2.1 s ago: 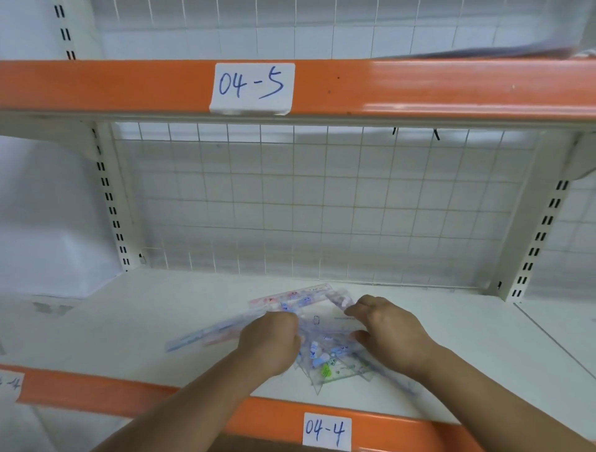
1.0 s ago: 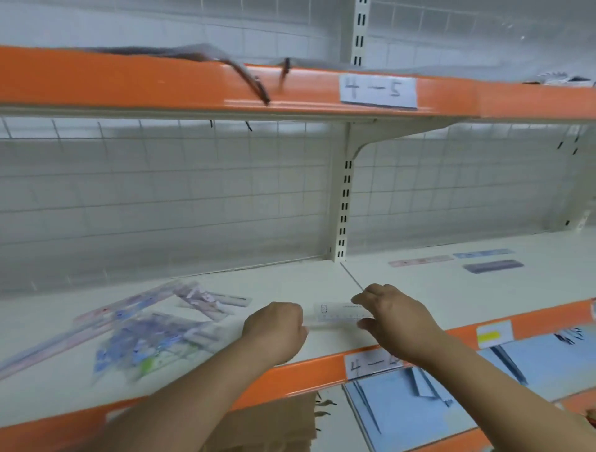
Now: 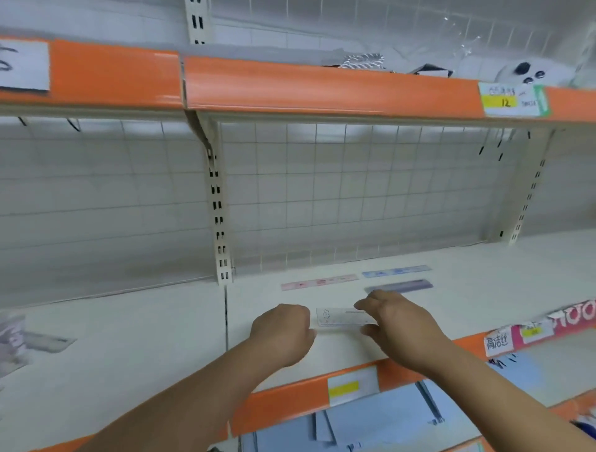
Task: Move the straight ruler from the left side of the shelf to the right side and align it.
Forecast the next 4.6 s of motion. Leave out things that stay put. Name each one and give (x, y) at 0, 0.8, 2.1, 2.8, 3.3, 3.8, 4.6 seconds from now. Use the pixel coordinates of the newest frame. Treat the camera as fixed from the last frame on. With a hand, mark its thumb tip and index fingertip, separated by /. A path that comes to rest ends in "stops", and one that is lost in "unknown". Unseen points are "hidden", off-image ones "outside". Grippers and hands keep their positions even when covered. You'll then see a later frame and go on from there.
clear straight ruler: (346, 318) (387, 279) (380, 290) (409, 286) stops
left hand: (313, 323)/(303, 328) (356, 288)/(347, 294) (353, 293)/(344, 300) (313, 300)/(303, 311) (135, 412)/(120, 441) outside outside
right hand: (360, 320)/(351, 297) (402, 273)/(390, 266) (397, 284)/(391, 287) (342, 292)/(333, 290) (183, 379)/(176, 367) outside outside

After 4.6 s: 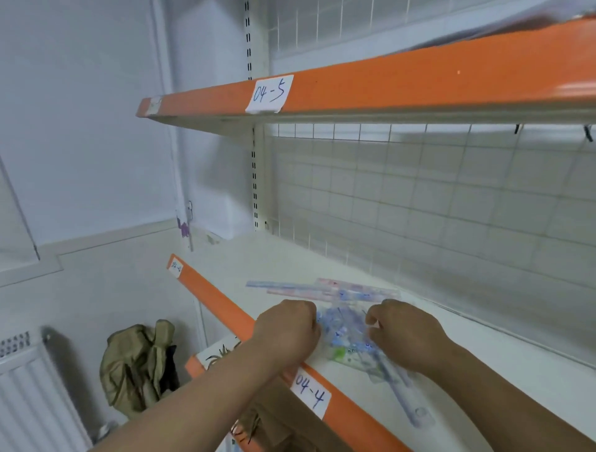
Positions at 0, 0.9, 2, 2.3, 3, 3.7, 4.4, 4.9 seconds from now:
clear triangle ruler with blue print: hidden (348, 317) (348, 288) (352, 292) (371, 311) (474, 394) hidden hidden
left hand: (316, 314)/(308, 321) (333, 289)/(327, 299) (337, 281)/(339, 290) (338, 282)/(336, 291) (323, 300)/(333, 300) (400, 351)/(411, 353) outside unknown
right hand: (371, 319)/(366, 318) (367, 342)/(371, 335) (368, 307)/(366, 287) (366, 325)/(371, 292) (385, 326)/(393, 311) (492, 421)/(512, 391) unknown

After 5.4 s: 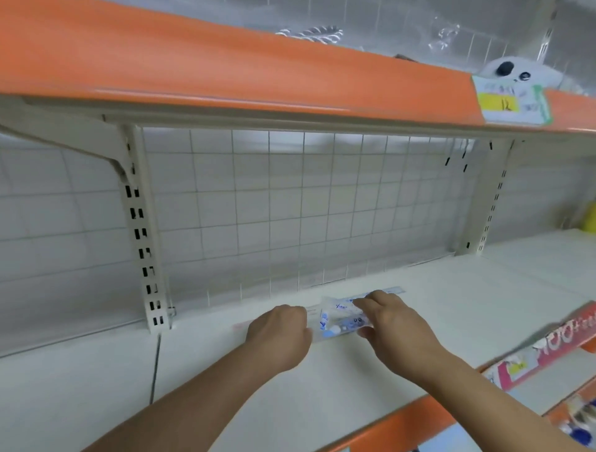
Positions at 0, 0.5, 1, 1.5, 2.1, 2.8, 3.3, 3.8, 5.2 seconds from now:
clear triangle ruler with blue print: (342, 317) (379, 294) (428, 304) (423, 306) hidden hidden hidden hidden hidden
left hand: (306, 320)/(300, 323) (359, 299)/(353, 304) (410, 298)/(402, 308) (407, 299)/(399, 309) (394, 306)/(383, 315) outside unknown
right hand: (357, 321)/(349, 295) (408, 290)/(392, 274) (452, 300)/(461, 300) (443, 301)/(438, 301) (415, 297)/(398, 287) outside unknown

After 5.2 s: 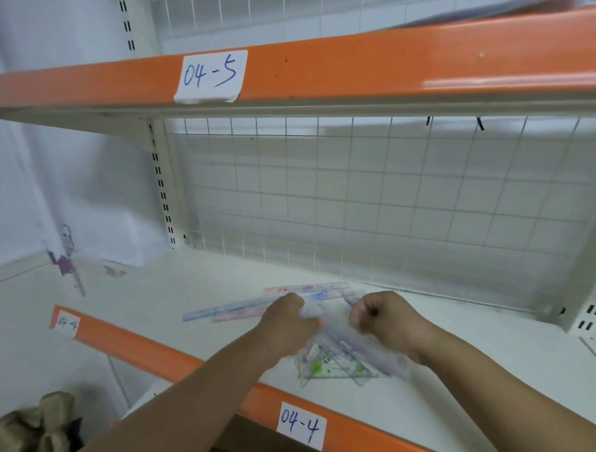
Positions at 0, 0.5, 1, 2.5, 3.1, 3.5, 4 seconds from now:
clear straight ruler: (359, 340) (349, 320) (352, 275) (349, 319) (349, 323) (419, 343) outside
left hand: (321, 316)/(312, 308) (301, 275)/(316, 295) (350, 313)/(354, 319) (333, 324)/(328, 304) (309, 330)/(313, 314) (385, 354)/(381, 329) outside/(575, 397)
right hand: (369, 324)/(355, 331) (355, 306)/(350, 313) (352, 281)/(351, 290) (366, 328)/(354, 296) (382, 355)/(374, 321) (447, 364)/(448, 328) outside

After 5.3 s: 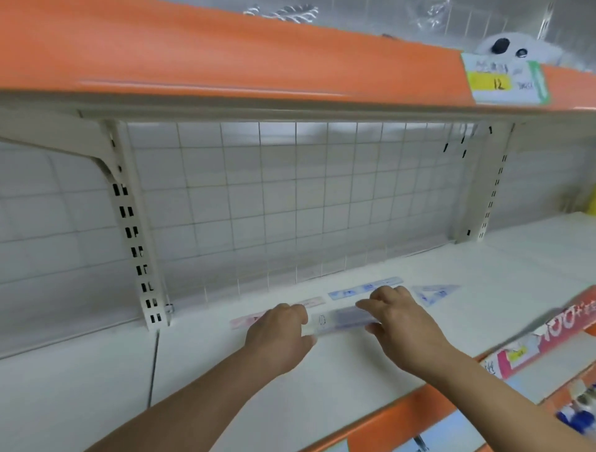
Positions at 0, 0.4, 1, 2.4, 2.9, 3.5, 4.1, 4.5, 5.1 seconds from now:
clear straight ruler: (345, 318) (355, 308) (353, 311) (370, 305) stops
left hand: (317, 330)/(307, 314) (328, 318)/(313, 308) (333, 320)/(315, 311) (259, 380)/(231, 374) unknown
right hand: (366, 319)/(352, 297) (373, 302)/(358, 287) (367, 306)/(358, 302) (290, 359)/(271, 349) outside outside outside outside outside

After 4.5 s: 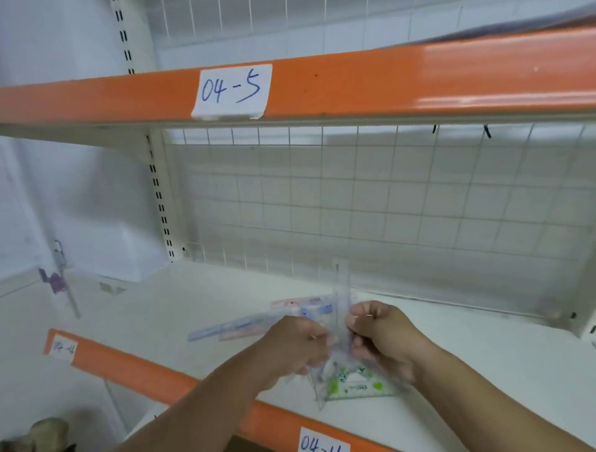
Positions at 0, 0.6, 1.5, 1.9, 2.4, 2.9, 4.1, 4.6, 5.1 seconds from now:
clear straight ruler: (342, 312) (342, 302) (355, 343) (433, 383) outside outside outside outside outside
left hand: (332, 342)/(333, 346) (294, 303)/(304, 313) (289, 343)/(305, 334) (357, 364)/(365, 351) (583, 447)/(565, 434) outside outside outside outside
right hand: (345, 324)/(348, 321) (349, 324)/(364, 331) (378, 352)/(374, 328) (455, 401)/(454, 368) outside outside outside outside outside

